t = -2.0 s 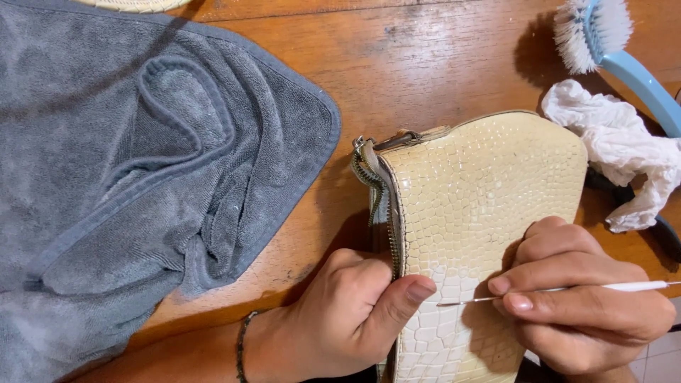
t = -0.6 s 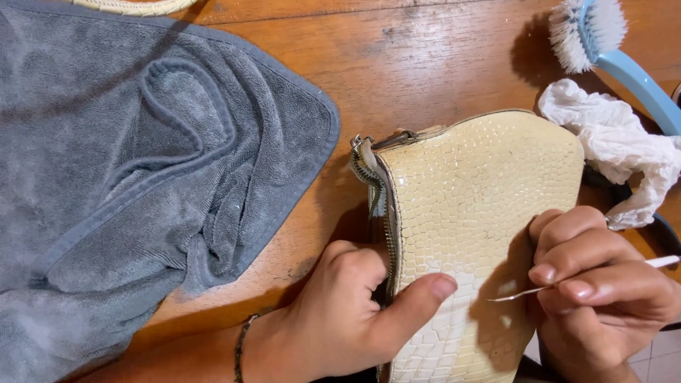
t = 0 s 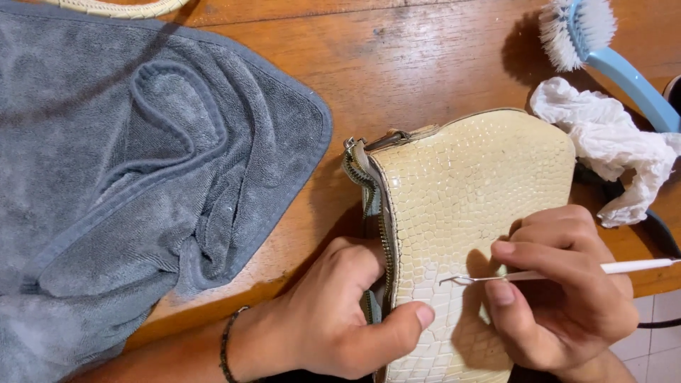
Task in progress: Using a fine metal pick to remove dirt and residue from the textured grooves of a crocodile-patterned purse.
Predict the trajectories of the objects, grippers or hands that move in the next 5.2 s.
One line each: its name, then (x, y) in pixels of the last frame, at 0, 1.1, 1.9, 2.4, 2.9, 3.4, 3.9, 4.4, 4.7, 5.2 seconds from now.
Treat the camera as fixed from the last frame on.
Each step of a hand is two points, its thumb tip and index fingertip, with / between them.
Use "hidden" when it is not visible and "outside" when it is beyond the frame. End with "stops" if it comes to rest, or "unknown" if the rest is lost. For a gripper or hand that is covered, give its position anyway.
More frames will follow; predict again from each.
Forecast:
left hand: (424, 309)/(418, 302) (422, 304)/(419, 307) (425, 303)/(422, 306) (425, 309)/(397, 311) (425, 309)/(405, 309) (424, 310)/(405, 310) (424, 308)/(403, 311) (425, 308)/(406, 308) (422, 309)/(403, 308) (424, 309)/(397, 307)
right hand: (496, 281)/(504, 248) (487, 298)/(487, 283) (488, 298)/(488, 283) (496, 303)/(495, 285) (492, 304)/(496, 286) (492, 302)/(494, 283) (492, 303)/(492, 284) (491, 301)/(494, 282) (497, 304)/(495, 286) (495, 301)/(500, 296)

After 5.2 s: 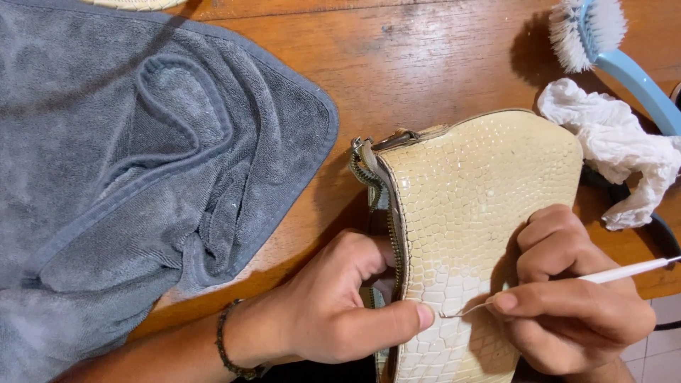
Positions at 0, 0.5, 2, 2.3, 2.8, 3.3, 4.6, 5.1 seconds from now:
white-handled metal pick: (564, 285) (568, 287) (567, 284) (567, 283) (565, 285) (595, 277) (566, 303) (563, 321)
left hand: (430, 310)/(402, 307) (429, 309)/(400, 309) (430, 311)/(403, 310) (429, 309)/(403, 308) (428, 311)/(402, 310) (460, 302)/(460, 284) (429, 330)/(381, 304) (428, 320)/(378, 304)
right hand: (499, 302)/(505, 297) (496, 304)/(504, 294) (499, 298)/(505, 291) (499, 296)/(505, 291) (503, 311)/(501, 291) (533, 300)/(539, 291) (491, 322)/(513, 306) (478, 326)/(504, 314)

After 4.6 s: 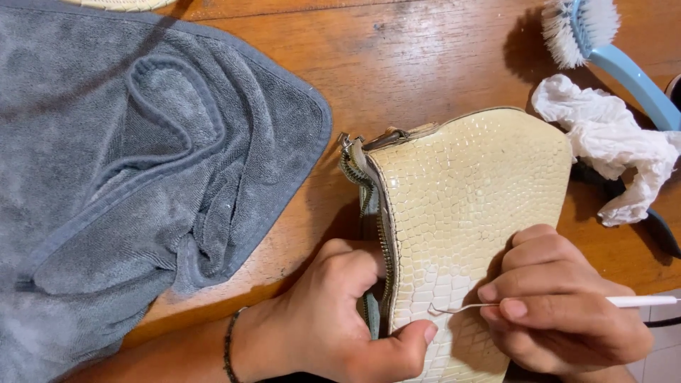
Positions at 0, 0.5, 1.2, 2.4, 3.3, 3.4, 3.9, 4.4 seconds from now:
white-handled metal pick: (562, 303) (559, 321) (558, 320) (557, 317) (557, 317) (556, 318) (557, 317) (594, 295)
left hand: (424, 331)/(377, 305) (423, 321)/(374, 305) (422, 320)/(375, 304) (420, 321)/(374, 304) (419, 318)/(371, 305) (421, 319)/(372, 306) (420, 319)/(374, 306) (441, 275)/(395, 305)
right hand: (487, 321)/(509, 306) (474, 326)/(500, 314) (478, 324)/(505, 316) (479, 322)/(503, 313) (481, 326)/(503, 310) (479, 327)/(503, 315) (480, 324)/(505, 312) (532, 312)/(558, 295)

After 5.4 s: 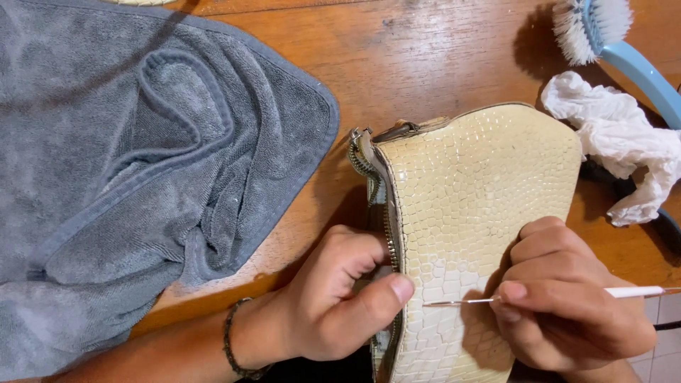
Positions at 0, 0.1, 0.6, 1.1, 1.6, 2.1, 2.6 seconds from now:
white-handled metal pick: (555, 296) (555, 296) (556, 293) (557, 293) (556, 294) (586, 282) (574, 289)
left hand: (410, 282)/(352, 292) (410, 303)/(379, 301) (409, 313)/(410, 309) (409, 313)/(411, 306) (409, 310)/(412, 303) (423, 312)/(398, 301) (424, 305)/(403, 303)
right hand: (498, 304)/(511, 284) (501, 306)/(509, 289) (505, 305)/(508, 289) (495, 305)/(504, 292) (490, 309)/(501, 293) (531, 299)/(537, 285) (514, 304)/(518, 283)

